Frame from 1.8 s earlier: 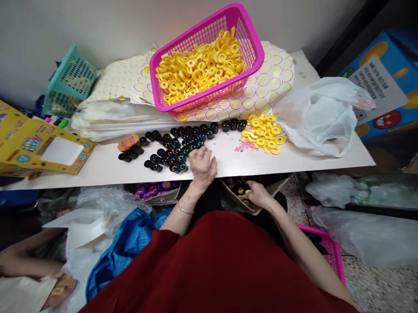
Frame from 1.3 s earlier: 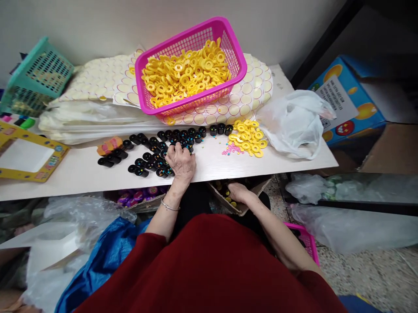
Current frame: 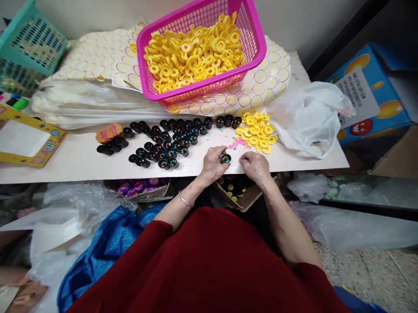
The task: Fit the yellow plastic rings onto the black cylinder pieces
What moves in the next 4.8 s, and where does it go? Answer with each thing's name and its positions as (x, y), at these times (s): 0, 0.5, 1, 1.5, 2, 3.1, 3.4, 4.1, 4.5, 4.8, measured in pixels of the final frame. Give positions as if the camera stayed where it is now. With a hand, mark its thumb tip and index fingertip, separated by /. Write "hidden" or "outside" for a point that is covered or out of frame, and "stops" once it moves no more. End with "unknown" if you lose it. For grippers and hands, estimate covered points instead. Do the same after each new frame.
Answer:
black cylinder piece: (225, 159) (229, 157) (232, 158) (229, 160) (231, 158) (241, 165) (233, 159) stops
yellow plastic ring: hidden hidden hidden hidden (257, 147) (243, 161) (234, 156) (233, 157) stops
left hand: (227, 163)/(229, 150) (233, 165)/(233, 152) (236, 163)/(233, 159) (233, 162)/(233, 160) (235, 165)/(232, 159) (241, 157)/(238, 156) (235, 153)/(232, 154) (232, 152)/(233, 154) stops
right hand: (243, 159)/(240, 162) (247, 155)/(244, 157) (241, 155)/(237, 156) (235, 157)/(232, 161) (256, 149)/(255, 148) (242, 165)/(245, 161) (233, 159)/(234, 155) (230, 158)/(232, 157) (233, 149)/(230, 153) (233, 150)/(232, 155)

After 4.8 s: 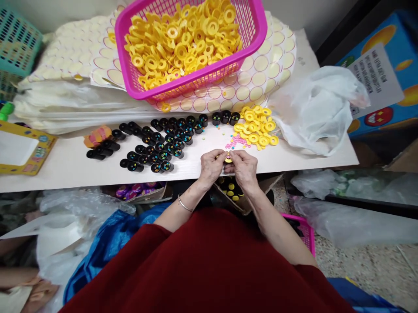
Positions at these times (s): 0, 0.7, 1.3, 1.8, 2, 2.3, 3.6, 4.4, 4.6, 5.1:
black cylinder piece: (228, 163) (234, 171) (252, 197) (250, 216) (252, 225) (255, 221) hidden hidden hidden hidden
yellow plastic ring: (228, 160) (235, 166) (252, 192) (252, 211) (253, 221) (256, 217) (232, 191) hidden hidden hidden
left hand: (228, 153)/(227, 158) (244, 175)/(237, 167) (256, 199)/(257, 187) (254, 222)/(261, 207) (255, 227)/(262, 218) (254, 230)/(267, 220) (210, 157)/(205, 149) (221, 159)/(219, 155) (226, 160)/(223, 152) (227, 162)/(226, 152)
right hand: (229, 152)/(228, 157) (241, 164)/(241, 165) (261, 193)/(259, 187) (267, 205)/(255, 196) (266, 226)/(247, 199) (253, 226)/(243, 198) (231, 193)/(231, 183) (243, 156)/(239, 157) (241, 148)/(237, 146) (236, 147)/(233, 148)

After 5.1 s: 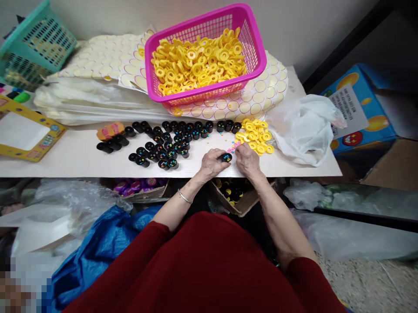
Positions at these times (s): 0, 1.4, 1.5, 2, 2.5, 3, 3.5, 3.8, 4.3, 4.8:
yellow plastic ring: hidden hidden hidden (257, 148) (257, 146) (232, 164) (231, 157) stops
left hand: (228, 164)/(228, 155) (227, 163)/(230, 159) (227, 163)/(229, 158) (231, 165)/(230, 156) (234, 159)/(225, 146) (236, 159)/(227, 160) (233, 152)/(225, 155) (234, 152)/(226, 155) (234, 151)/(225, 156) (236, 150)/(225, 155)
right hand: (238, 151)/(234, 152) (231, 157)/(228, 161) (230, 157)/(228, 162) (252, 148)/(253, 147) (256, 145)/(253, 149) (227, 169)/(231, 162) (228, 160)/(230, 157) (228, 159)/(229, 157) (232, 151)/(230, 155) (230, 150)/(231, 156)

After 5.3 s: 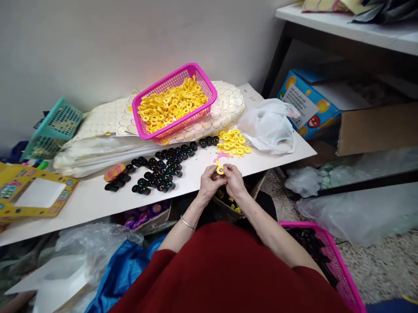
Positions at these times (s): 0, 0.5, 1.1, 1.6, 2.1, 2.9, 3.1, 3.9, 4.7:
black cylinder piece: (220, 173) (239, 195) (252, 216) (248, 218) (238, 208) hidden hidden hidden hidden
yellow plastic ring: (220, 170) (239, 190) (252, 211) (248, 213) (238, 204) (233, 199) hidden hidden hidden
black cylinder piece: hidden hidden hidden hidden hidden (184, 170) (204, 170) (219, 168) (220, 167)
left hand: (228, 178)/(221, 167) (243, 201)/(242, 186) (255, 226)/(258, 208) (255, 224)/(258, 215) (242, 219)/(245, 204) (187, 171)/(186, 171) (208, 172)/(205, 167) (225, 172)/(220, 163) (226, 172)/(222, 163)
right hand: (222, 165)/(225, 166) (241, 182)/(239, 184) (252, 217)/(240, 198) (246, 214)/(241, 200) (233, 206)/(231, 193) (237, 200)/(233, 198) (235, 171)/(235, 172) (232, 165)/(231, 168) (235, 161)/(234, 163)

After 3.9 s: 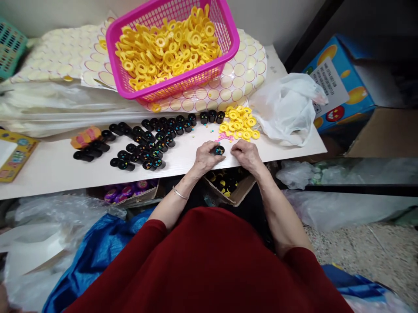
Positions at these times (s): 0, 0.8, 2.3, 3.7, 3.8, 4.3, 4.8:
yellow plastic ring: hidden hidden (243, 135) (223, 150) stops
left hand: (224, 157)/(221, 146) (225, 157)/(222, 146) (225, 158)/(223, 148) (223, 144)/(217, 149) stops
right hand: (233, 150)/(231, 153) (237, 146)/(235, 147) (238, 136)/(240, 134) (222, 152)/(221, 148) stops

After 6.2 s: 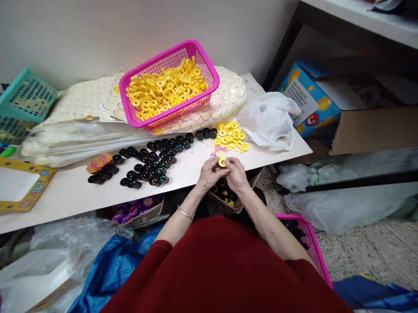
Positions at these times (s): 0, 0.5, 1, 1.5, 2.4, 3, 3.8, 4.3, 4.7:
black cylinder piece: (222, 166) (238, 188) (244, 202) (242, 205) hidden hidden hidden hidden hidden
yellow plastic ring: (222, 163) (238, 184) (244, 199) (243, 202) hidden hidden hidden hidden hidden
left hand: (230, 169)/(225, 163) (242, 195)/(244, 181) (245, 210)/(249, 195) (245, 214)/(247, 199) (172, 175)/(168, 179) (213, 166)/(209, 162) (221, 164)/(218, 158) (221, 162)/(221, 160) (217, 156)/(215, 158)
right hand: (225, 159)/(228, 161) (240, 173)/(234, 177) (248, 196)/(238, 192) (243, 209)/(237, 195) (227, 193)/(228, 192) (217, 156)/(216, 157) (220, 160)/(223, 160) (218, 164)/(223, 163) (214, 158)/(220, 158)

